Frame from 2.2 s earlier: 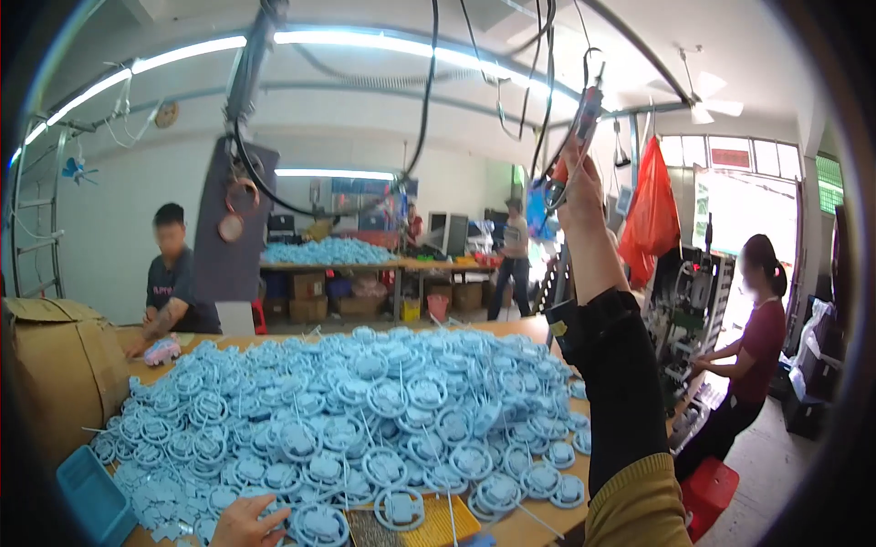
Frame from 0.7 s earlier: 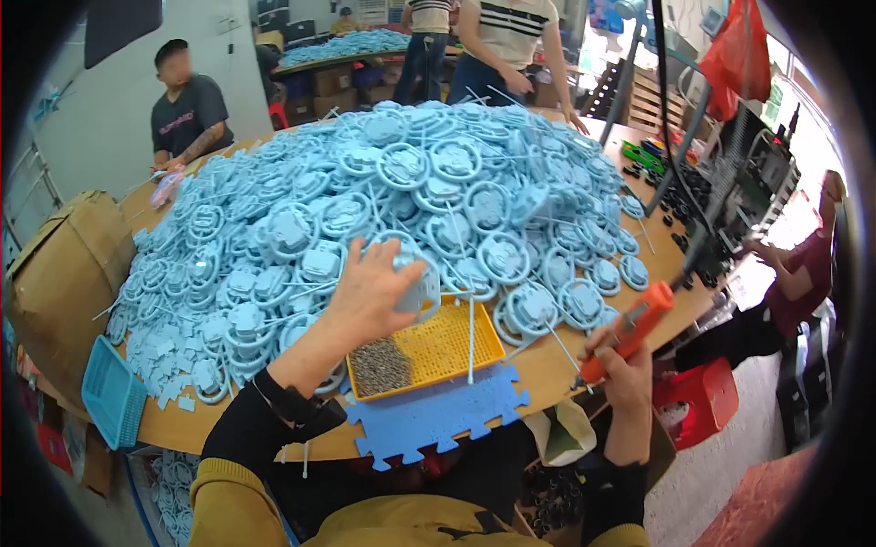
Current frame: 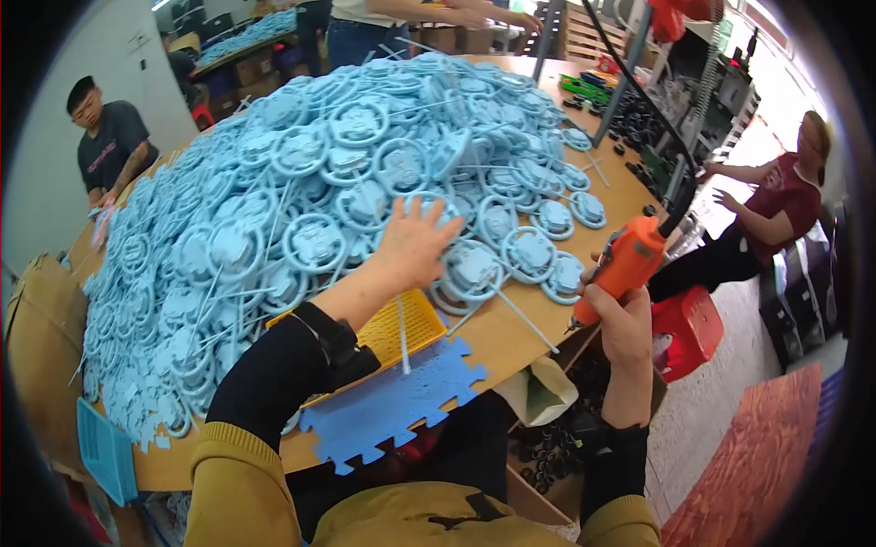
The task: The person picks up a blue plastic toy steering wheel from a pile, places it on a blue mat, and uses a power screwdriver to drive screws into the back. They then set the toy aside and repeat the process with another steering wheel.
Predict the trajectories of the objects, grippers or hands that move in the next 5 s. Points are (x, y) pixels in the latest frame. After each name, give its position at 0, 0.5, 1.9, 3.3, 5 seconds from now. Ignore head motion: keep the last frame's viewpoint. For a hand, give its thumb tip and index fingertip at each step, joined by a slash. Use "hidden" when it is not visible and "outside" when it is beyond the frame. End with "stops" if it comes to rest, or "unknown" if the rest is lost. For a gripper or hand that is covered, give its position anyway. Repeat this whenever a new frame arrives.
orange power screwdriver: (619, 271) (554, 285) (413, 264) (388, 253) (581, 257)
blue toy steering wheel: (427, 223) (260, 190) hidden hidden hidden
blue toy steering wheel: hidden (282, 412) (251, 406) stops
left hand: (435, 257)/(454, 221) (246, 202)/(251, 186) (287, 419)/(258, 386) (327, 363)/(320, 346) (392, 213)/(423, 177)
right hand: (590, 289)/(598, 256) (523, 317)/(531, 273) (384, 277)/(386, 265) (376, 270)/(362, 255) (553, 270)/(549, 246)

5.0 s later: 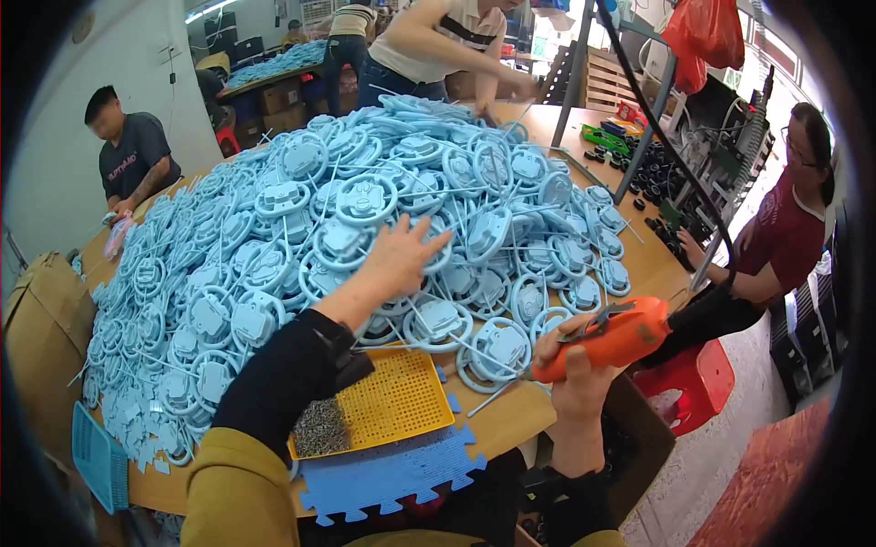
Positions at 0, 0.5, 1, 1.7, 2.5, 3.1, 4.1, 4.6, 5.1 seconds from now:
orange power screwdriver: (606, 339) (606, 354) (609, 363) (479, 326) (524, 317) (470, 313) (471, 310) (408, 452) (390, 443)
blue toy steering wheel: (415, 246) (242, 238) hidden hidden hidden hidden hidden hidden hidden
blue toy steering wheel: (438, 323) (438, 323) (438, 337) (366, 484) (343, 483) (343, 483) (343, 483) (357, 493) (362, 490)
blue toy steering wheel: hidden (327, 303) (327, 303) (327, 303) (322, 300) (304, 484) (325, 482) (320, 494) (319, 495)
left hand: (415, 271)/(448, 237) (229, 221)/(212, 221) (456, 351)/(477, 325) (367, 512)/(403, 504) (353, 315)/(358, 274) (306, 517)/(331, 499) (378, 503)/(368, 472) (394, 488)/(375, 457) (396, 489)/(375, 455)
right hand: (579, 353)/(575, 325) (577, 362)/(575, 334) (596, 370)/(586, 337) (454, 337)/(452, 315) (493, 324)/(487, 306) (445, 318)/(447, 305) (441, 307)/(448, 302) (416, 476)/(385, 429) (371, 466)/(369, 427)

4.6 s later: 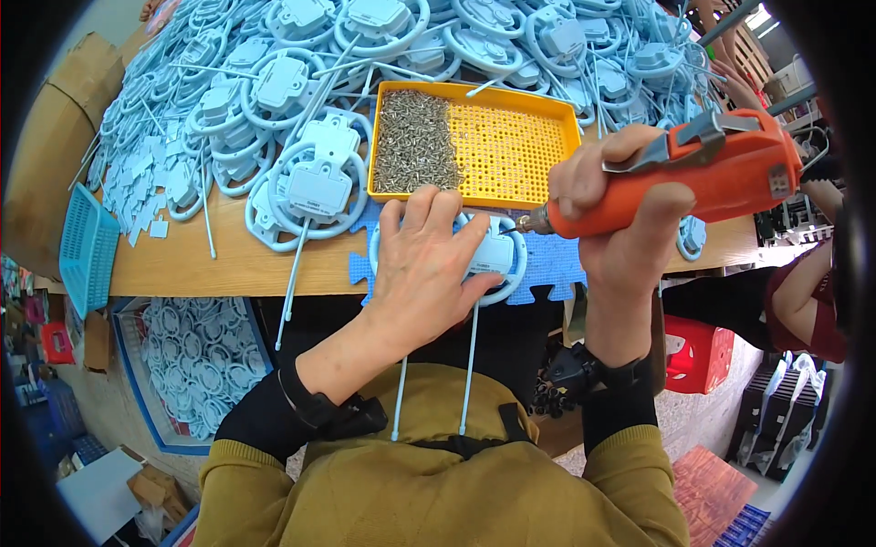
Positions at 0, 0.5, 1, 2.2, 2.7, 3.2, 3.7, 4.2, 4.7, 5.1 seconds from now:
orange power screwdriver: (671, 175) (636, 158) (623, 139) (655, 93) (583, 104) (542, 110) (706, 145) (690, 146) (672, 148) (687, 122)
blue toy steering wheel: (489, 256) (482, 258) (486, 253) (519, 261) (519, 261) (519, 261) (519, 261) (502, 260) (281, 286) hidden
blue toy steering wheel: (413, 252) (410, 254) (412, 248) (425, 255) (428, 251) (424, 254) (288, 264) hidden hidden hidden
left hand: (489, 279)/(489, 223) (489, 282)/(489, 221) (490, 280)/(485, 222) (438, 289)/(414, 221) (449, 276)/(431, 216) (451, 277)/(431, 218) (297, 299)/(247, 245) (514, 340)/(524, 271) (328, 324)/(276, 297) (209, 343)/(186, 329)
right hand: (700, 206)/(610, 145) (618, 176)/(566, 143) (592, 156)/(549, 137) (639, 70)/(624, 75) (614, 127)/(515, 94) (479, 149)/(463, 131) (749, 144)/(671, 91) (722, 134)/(682, 116) (727, 135)/(688, 114) (668, 110)/(651, 106)

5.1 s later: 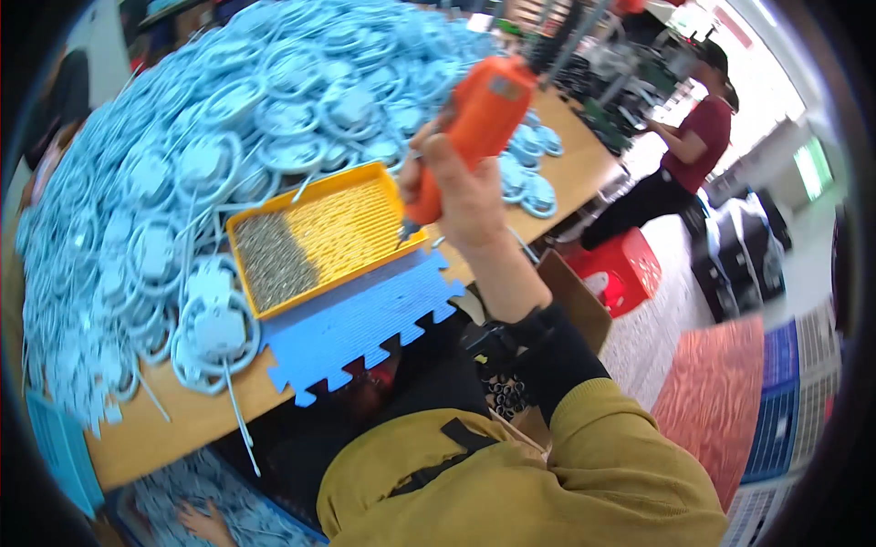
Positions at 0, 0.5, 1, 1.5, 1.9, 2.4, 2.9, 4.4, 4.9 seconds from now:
orange power screwdriver: (469, 134) (450, 170) (485, 147) (455, 133) (442, 145) (441, 141) (460, 137) (432, 145) (460, 148)
blue toy steering wheel: (219, 332) (219, 332) (219, 332) (219, 332) (231, 321) (329, 342) (349, 323) hidden hidden
left hand: (202, 494)/(176, 490) (248, 395)/(232, 385) (274, 456)/(266, 452) (305, 517)/(302, 516) (266, 325)/(215, 282) (344, 354)/(307, 314) (369, 344)/(329, 303) (244, 368)/(215, 323) (255, 316)/(241, 264)
right hand: (447, 137)/(441, 137) (398, 183)/(403, 179) (453, 149)/(441, 144) (432, 136)/(414, 138) (421, 150)/(404, 153) (420, 143)/(405, 151) (465, 133)/(420, 135) (394, 159)/(394, 150) (429, 160)/(427, 153)

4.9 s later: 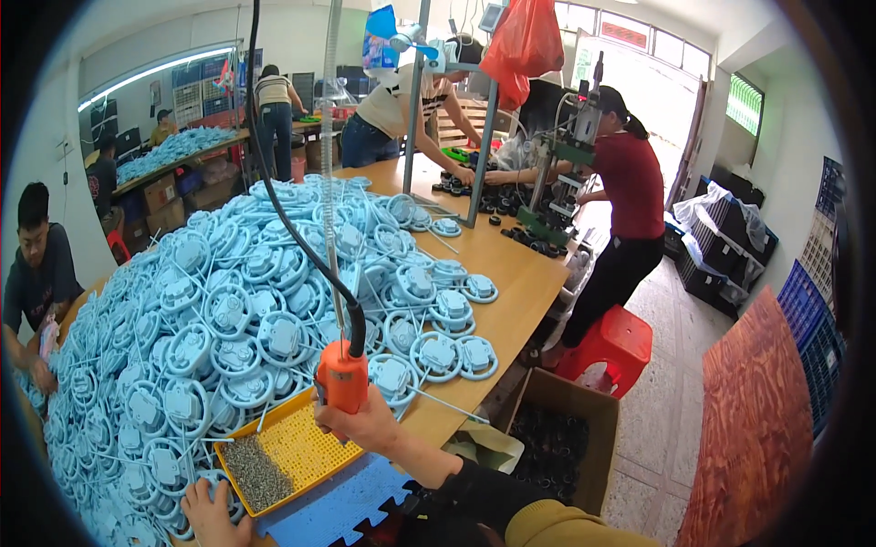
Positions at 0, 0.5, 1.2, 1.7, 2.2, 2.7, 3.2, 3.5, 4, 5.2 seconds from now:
orange power screwdriver: (341, 387) (349, 378) (339, 377) (366, 336) (340, 348) (333, 347) (285, 463) (276, 464) (297, 458) (314, 389)
blue toy steering wheel: hidden hidden (237, 524) (245, 538) (300, 524) (297, 529) (301, 524) (299, 526) outside hidden
blue toy steering wheel: (215, 540) (215, 540) (215, 540) (215, 540) (215, 540) (215, 540) (215, 540) (215, 540) (215, 540) (295, 534)
left hand: (246, 519)/(224, 482) (241, 510)/(206, 478) outside/(235, 515) outside/(247, 528) outside/(321, 518) outside/(298, 518) (332, 532)/(298, 508) (328, 531)/(295, 510) outside (312, 546)/(280, 527)
right hand: (316, 410)/(317, 398) (325, 405)/(324, 384) (313, 401)/(314, 389) (333, 356)/(337, 341) (315, 356)/(319, 350) (310, 352)/(317, 345) (287, 488)/(274, 463) (269, 495)/(267, 469) (306, 463)/(286, 446) (306, 399)/(299, 393)

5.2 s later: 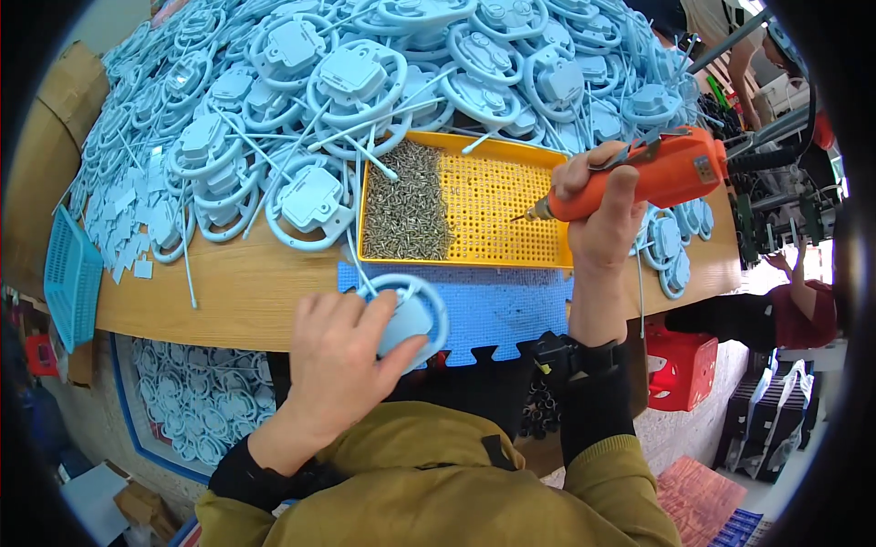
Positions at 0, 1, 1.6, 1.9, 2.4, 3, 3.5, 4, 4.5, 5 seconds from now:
orange power screwdriver: (639, 174) (641, 286) (688, 246) (657, 197) (646, 190) (621, 327) (599, 338) (634, 351) (648, 408) (616, 366)
blue toy steering wheel: (401, 319) (469, 312) (386, 343) hidden hidden hidden hidden hidden hidden hidden
blue toy steering wheel: (311, 200) (311, 200) (311, 200) (311, 200) (293, 213) (445, 313) (445, 318) (442, 321) (432, 321) (441, 322)
left hand: (409, 348)/(391, 300) (489, 336)/(470, 290) (380, 367)/(355, 316) (255, 358)/(233, 306) (303, 243)/(304, 187) (471, 331)/(459, 285) (474, 335)/(457, 291) (476, 352)/(468, 319) (468, 384)/(466, 376) (464, 353)/(454, 294)
right hand: (633, 176)/(594, 157) (656, 337)/(581, 254) (710, 270)/(633, 206) (666, 201)/(613, 167) (644, 197)/(601, 174) (666, 392)/(564, 282) (596, 412)/(531, 298) (687, 427)/(592, 318) (720, 480)/(649, 398) (647, 450)/(553, 316)

